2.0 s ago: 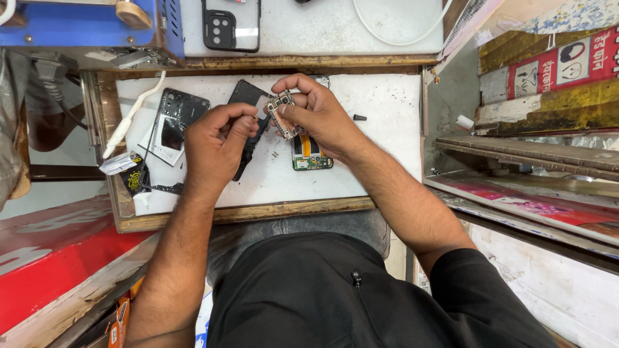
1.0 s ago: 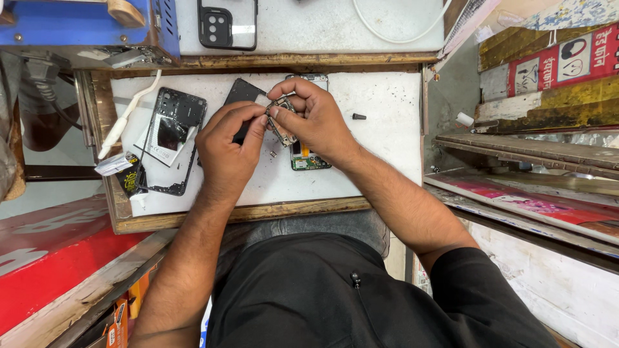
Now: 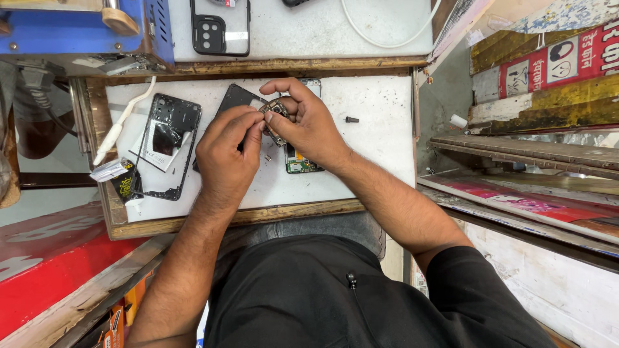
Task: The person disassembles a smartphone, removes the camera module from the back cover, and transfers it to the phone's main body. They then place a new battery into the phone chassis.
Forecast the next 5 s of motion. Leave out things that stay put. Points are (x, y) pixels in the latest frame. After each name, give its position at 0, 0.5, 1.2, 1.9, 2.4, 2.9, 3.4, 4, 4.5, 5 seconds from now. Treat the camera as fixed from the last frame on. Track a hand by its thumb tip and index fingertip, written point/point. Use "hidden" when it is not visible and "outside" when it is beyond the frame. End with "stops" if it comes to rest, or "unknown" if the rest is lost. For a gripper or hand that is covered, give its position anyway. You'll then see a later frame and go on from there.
phone motherboard with copper shield: (277, 121) (278, 122) (277, 123) (282, 121) (287, 103) (282, 108) (277, 119) (276, 126) (274, 127) (272, 130)
left hand: (261, 122)/(257, 114) (264, 125)/(260, 117) (264, 123)/(260, 116) (266, 127)/(262, 117) (248, 138)/(247, 127) (257, 137)/(262, 127) (243, 134)/(242, 124) (233, 135)/(232, 127) (248, 139)/(247, 130) (247, 139)/(245, 129)
right hand: (269, 117)/(264, 91) (270, 118)/(265, 91) (274, 118)/(267, 88) (277, 119)/(274, 92) (283, 101)/(283, 63) (281, 106)/(276, 82) (278, 120)/(274, 100) (270, 134)/(255, 108) (267, 135)/(259, 113) (264, 138)/(256, 115)

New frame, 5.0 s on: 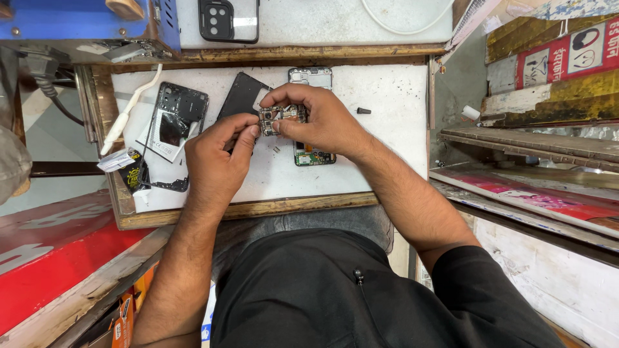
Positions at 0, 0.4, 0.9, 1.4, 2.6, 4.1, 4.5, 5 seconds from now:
phone motherboard with copper shield: (281, 120) (279, 119) (277, 120) (283, 116) (285, 117) (270, 116) (253, 114) (279, 144)
left hand: (255, 129)/(254, 118) (248, 129)/(248, 120) (260, 128)/(262, 120) (263, 126)/(250, 111) (260, 123)/(263, 115) (254, 114)/(254, 109) (230, 116)/(228, 105) (261, 148)/(260, 132)
right hand: (274, 128)/(266, 104) (280, 121)/(263, 104) (283, 117)/(262, 99) (271, 129)/(262, 93) (277, 123)/(268, 84) (293, 108)/(270, 69) (308, 74)/(297, 53) (365, 42)/(358, 29)

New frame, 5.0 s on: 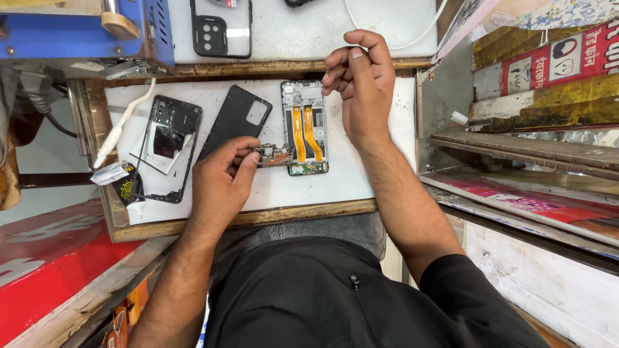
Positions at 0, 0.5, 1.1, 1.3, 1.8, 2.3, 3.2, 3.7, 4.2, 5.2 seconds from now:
phone motherboard with copper shield: (274, 155) (244, 139) (238, 142) stops
left hand: (256, 156)/(254, 140) (219, 137)/(211, 123) (279, 159)/(275, 155) (298, 168)/(294, 162) (287, 179)/(286, 172) (298, 104)/(294, 104) (290, 115)/(292, 107) (289, 115)/(292, 111) (291, 115)/(293, 108) (257, 125)/(263, 98)
right hand: (356, 53)/(349, 40) (351, 54)/(343, 43) (341, 43)/(331, 36) (333, 60)/(323, 56) (319, 90)/(307, 86) (325, 69)/(312, 61) (312, 80)/(300, 73) (309, 82)/(298, 75) (311, 82)/(300, 75) (325, 69)/(313, 63)

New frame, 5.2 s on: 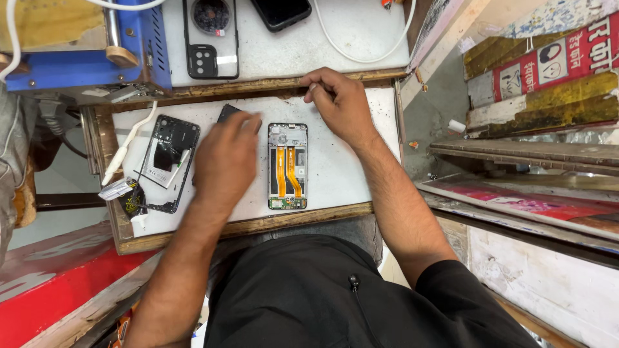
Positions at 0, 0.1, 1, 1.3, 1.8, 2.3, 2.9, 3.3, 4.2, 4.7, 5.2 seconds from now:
phone motherboard with copper shield: (228, 153) (228, 153) (241, 147) (278, 128) (287, 132) stops
left hand: (253, 141)/(257, 116) (234, 148)/(228, 121) (241, 167)/(233, 129) (272, 147)/(277, 110) (277, 146)/(283, 119) (275, 144)/(288, 114) (277, 133)/(286, 120) (277, 129)/(288, 123) (280, 189)/(277, 170) (280, 188)/(278, 168) (286, 192)/(279, 169)
right hand: (314, 86)/(302, 82) (316, 88)/(305, 84) (316, 89)/(306, 86) (317, 87)/(305, 84) (312, 89)/(303, 86) (311, 89)/(301, 86) (310, 91)/(300, 88) (309, 92)/(300, 89) (290, 131)/(287, 122) (286, 119)/(288, 114) (292, 142)/(284, 117)

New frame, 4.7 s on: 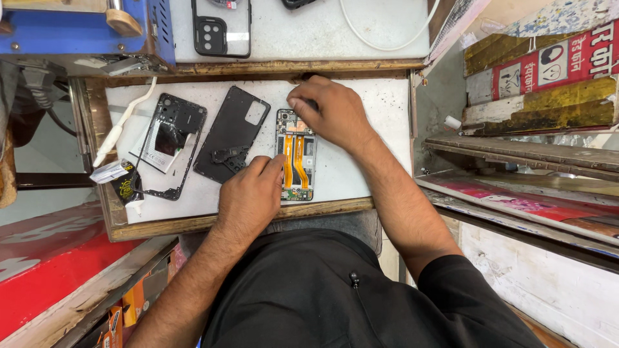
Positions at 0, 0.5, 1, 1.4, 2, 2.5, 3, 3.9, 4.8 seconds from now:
phone motherboard with copper shield: (293, 123) (293, 123) (298, 120) (298, 120) (298, 107) stops
phone chassis with orange flex cables: (296, 155) (296, 155) (296, 152) (297, 146) (297, 136) (297, 142) stops
left hand: (281, 177)/(280, 156) (287, 182)/(281, 158) (322, 191)/(310, 149) (311, 182)/(306, 141) (301, 146)/(271, 99) (293, 120)/(289, 91) (278, 117)/(282, 89) (290, 120)/(286, 91) (296, 127)/(288, 87)
right hand: (290, 105)/(293, 100) (296, 130)/(289, 103) (330, 65)/(323, 56) (349, 103)/(344, 81) (317, 112)/(316, 78) (316, 118)/(315, 89) (312, 121)/(314, 86) stops

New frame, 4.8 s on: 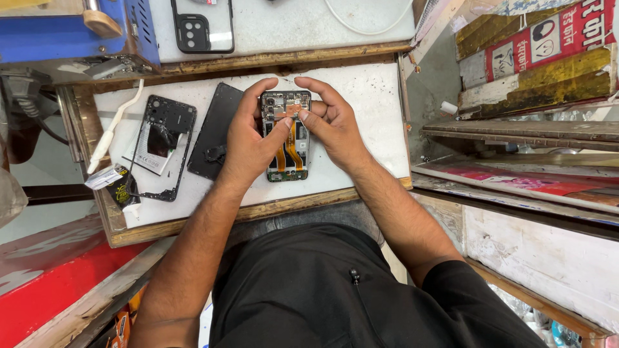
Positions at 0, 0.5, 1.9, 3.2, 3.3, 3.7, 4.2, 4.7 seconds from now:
phone motherboard with copper shield: (286, 104) (284, 105) (270, 107) (274, 114) (275, 115) (277, 117) (302, 135) (304, 136)
phone chassis with orange flex cables: (287, 136) (286, 137) (277, 137) (281, 142) (281, 143) (283, 146) (301, 139) (303, 141)
left hand: (288, 121)/(276, 81) (290, 115)/(280, 90) (275, 113)/(264, 98) (295, 115)/(283, 103) (295, 116)/(285, 104) (295, 121)/(282, 106) (314, 139)/(298, 120) (314, 142)/(302, 121)
right hand: (302, 114)/(299, 80) (301, 113)/(298, 78) (298, 120)/(288, 110) (297, 124)/(293, 122) (297, 126)/(293, 123) (300, 129)/(295, 124) (324, 133)/(315, 122) (325, 133)/(316, 122)

